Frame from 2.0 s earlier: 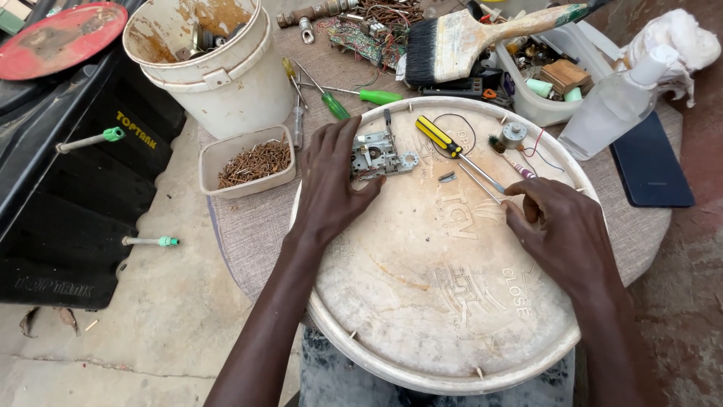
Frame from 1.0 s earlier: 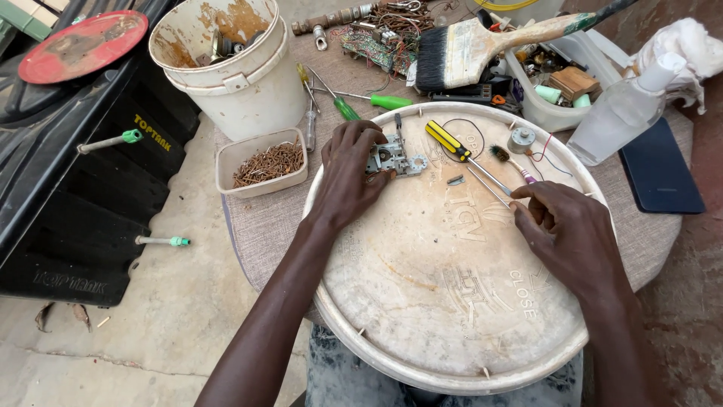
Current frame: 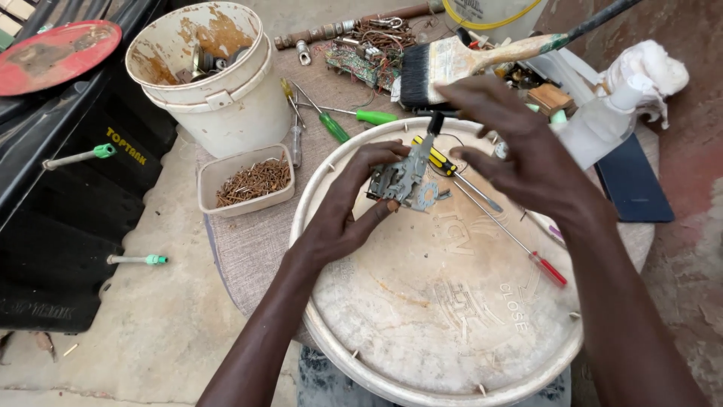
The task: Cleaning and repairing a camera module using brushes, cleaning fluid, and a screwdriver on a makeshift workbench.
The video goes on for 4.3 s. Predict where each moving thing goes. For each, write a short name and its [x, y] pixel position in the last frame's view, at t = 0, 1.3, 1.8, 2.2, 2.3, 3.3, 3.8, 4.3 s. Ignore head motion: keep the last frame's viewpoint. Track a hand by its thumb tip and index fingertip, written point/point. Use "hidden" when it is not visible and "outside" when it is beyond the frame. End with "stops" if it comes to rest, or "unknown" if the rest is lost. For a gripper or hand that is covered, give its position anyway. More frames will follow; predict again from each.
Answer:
left hand: [395, 197]/[401, 161] [389, 186]/[394, 157] [379, 179]/[387, 144] [389, 187]/[399, 151] [391, 188]/[399, 152] [388, 183]/[401, 161] [389, 184]/[400, 166] [390, 160]/[414, 135]
right hand: [450, 153]/[433, 88] [438, 170]/[441, 154] [442, 164]/[441, 146] [442, 164]/[440, 151] [442, 166]/[440, 152] [440, 171]/[444, 168] [439, 172]/[446, 172] [458, 144]/[463, 156]

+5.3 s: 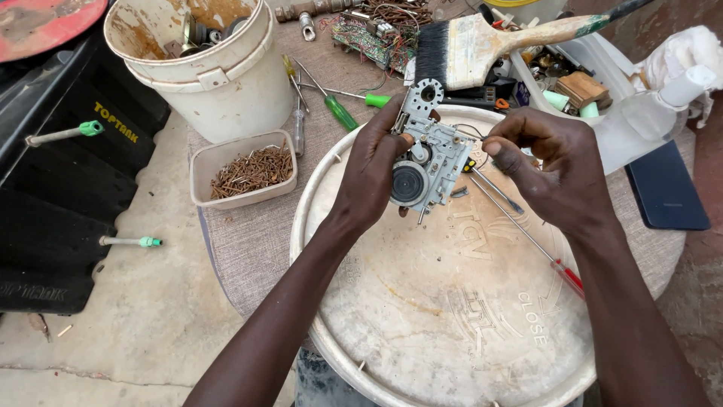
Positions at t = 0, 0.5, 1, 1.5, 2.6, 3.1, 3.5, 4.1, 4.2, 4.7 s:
grey metal mechanism module: [428, 157] [425, 158] [427, 160] [429, 161] [477, 131] [477, 94] [444, 116] [436, 110] stops
left hand: [405, 136]/[430, 98] [404, 137]/[429, 97] [405, 139]/[426, 92] [405, 138]/[422, 94] [432, 134]/[460, 133] [459, 90]/[465, 77] [430, 92]/[434, 74] [420, 87]/[426, 67] [420, 87]/[427, 68] [414, 89]/[418, 70]
right hand: [485, 140]/[489, 153] [486, 140]/[491, 159] [482, 140]/[486, 154] [483, 139]/[488, 154] [531, 93]/[539, 131] [528, 97]/[519, 126] [497, 118]/[483, 146] [474, 142]/[475, 165] [473, 144]/[474, 167] [479, 138]/[481, 163]

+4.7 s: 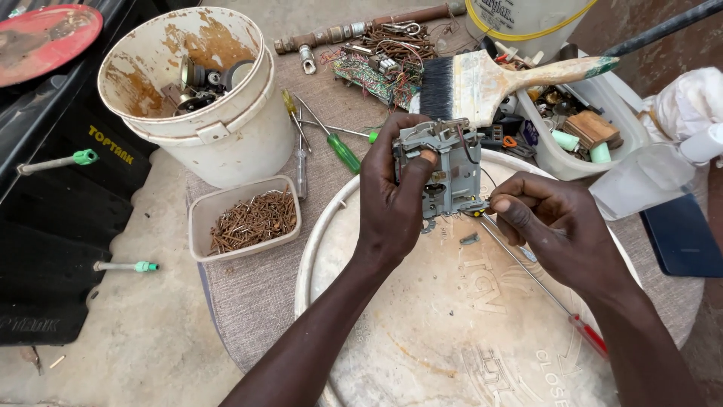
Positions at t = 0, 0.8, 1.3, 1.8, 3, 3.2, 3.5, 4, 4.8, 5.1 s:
grey metal mechanism module: [444, 170] [448, 172] [460, 184] [474, 195] [473, 202] [476, 200] [474, 201] [471, 200] [464, 173] [472, 154]
left hand: [427, 154]/[430, 133] [435, 154]/[437, 140] [446, 168]/[451, 150] [464, 181]/[469, 158] [466, 185]/[472, 159] [466, 179]/[474, 155] [465, 180]/[474, 159] [459, 179]/[470, 160] [440, 153]/[444, 118] [462, 162]/[456, 99]
right hand: [494, 199]/[496, 221] [488, 205]/[491, 225] [510, 192]/[521, 156] [506, 199]/[517, 173] [507, 196]/[521, 194] [498, 196]/[516, 174] [497, 195]/[515, 173] [498, 198]/[515, 184] [472, 211]/[469, 190] [473, 197]/[493, 179]

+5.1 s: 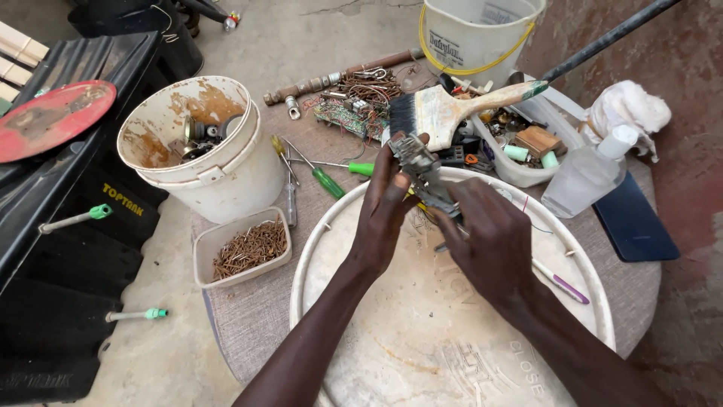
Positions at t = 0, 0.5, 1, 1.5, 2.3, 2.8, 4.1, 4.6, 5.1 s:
grey metal mechanism module: [421, 170] [398, 188] [408, 191] [410, 192] [404, 187] [399, 185] [399, 182] [418, 182] [423, 189]
left hand: [408, 175]/[406, 128] [362, 160]/[413, 140] [369, 158]/[420, 146] [370, 157]/[434, 135] [360, 155]/[425, 129] [355, 155]/[415, 125] [363, 163]/[399, 128] [437, 210]/[407, 129] [461, 225]/[390, 125]
right hand: [429, 205]/[442, 188] [421, 186]/[417, 157] [456, 169]/[421, 137] [461, 167]/[445, 128] [465, 162]/[457, 139] [444, 169]/[438, 171] [433, 180]/[434, 169] [438, 195]/[438, 158] [455, 202]/[443, 156]

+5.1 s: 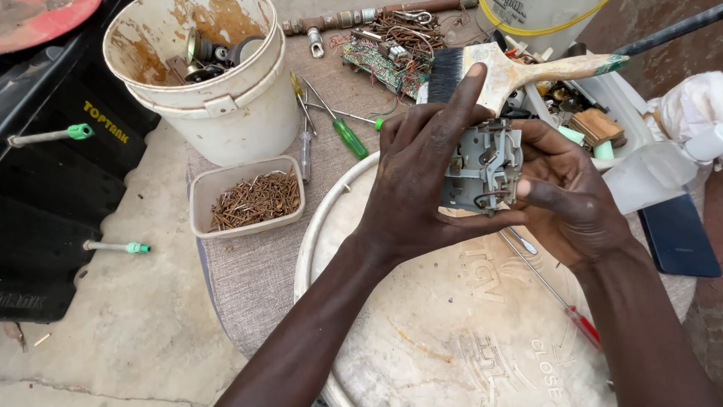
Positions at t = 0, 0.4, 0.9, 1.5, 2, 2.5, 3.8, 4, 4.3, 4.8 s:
grey metal mechanism module: [482, 167] [487, 167] [500, 157] [499, 150] [502, 137] [532, 113] [526, 121] [533, 123] [538, 130] [513, 134]
left hand: [529, 219]/[473, 76] [528, 198]/[485, 87] [525, 191]/[503, 101] [523, 195]/[473, 81] [528, 193]/[467, 75] [500, 168]/[441, 71] [476, 162]/[447, 181] [481, 160]/[473, 141] [494, 175]/[487, 158] [478, 168]/[471, 144]
right hand: [516, 188]/[505, 130] [527, 178]/[501, 126] [517, 176]/[506, 115] [529, 178]/[527, 114] [538, 170]/[531, 109] [580, 150]/[569, 80] [554, 159]/[554, 102] [553, 159]/[561, 93] [557, 157]/[554, 102] [557, 166]/[544, 94]

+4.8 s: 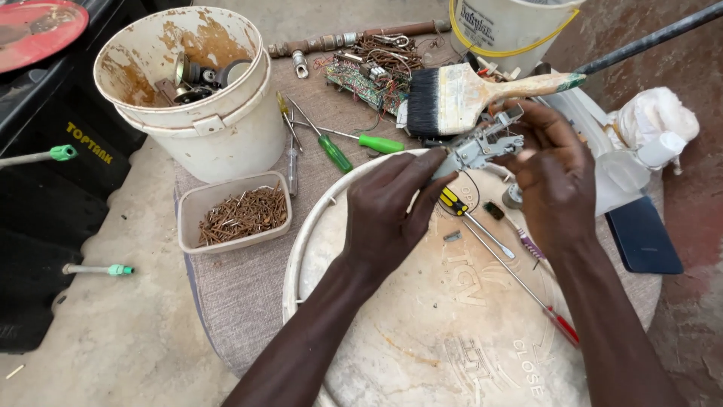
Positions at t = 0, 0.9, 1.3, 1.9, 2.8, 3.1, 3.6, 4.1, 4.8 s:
grey metal mechanism module: [482, 145] [474, 202] [420, 220] [391, 211] [427, 181] [424, 183] [428, 180] [436, 176] [375, 222]
red-handled screwdriver: [528, 291] [528, 291] [528, 291] [521, 282] [450, 289] [450, 288] [454, 293] [460, 283] [444, 306]
left hand: [451, 175]/[445, 153] [407, 225]/[425, 170] [363, 189]/[427, 178] [312, 198]/[370, 165] [379, 189]/[408, 150] [381, 193]/[393, 162] [396, 198]/[390, 153] [415, 206]/[387, 127] [367, 241]/[323, 185]
right hand: [524, 173]/[510, 109] [493, 242]/[498, 160] [486, 275]/[526, 188] [543, 331]/[549, 321] [477, 360]/[452, 330] [470, 356]/[446, 330] [476, 357]/[445, 326] [491, 357]/[459, 303] [479, 364]/[474, 405]

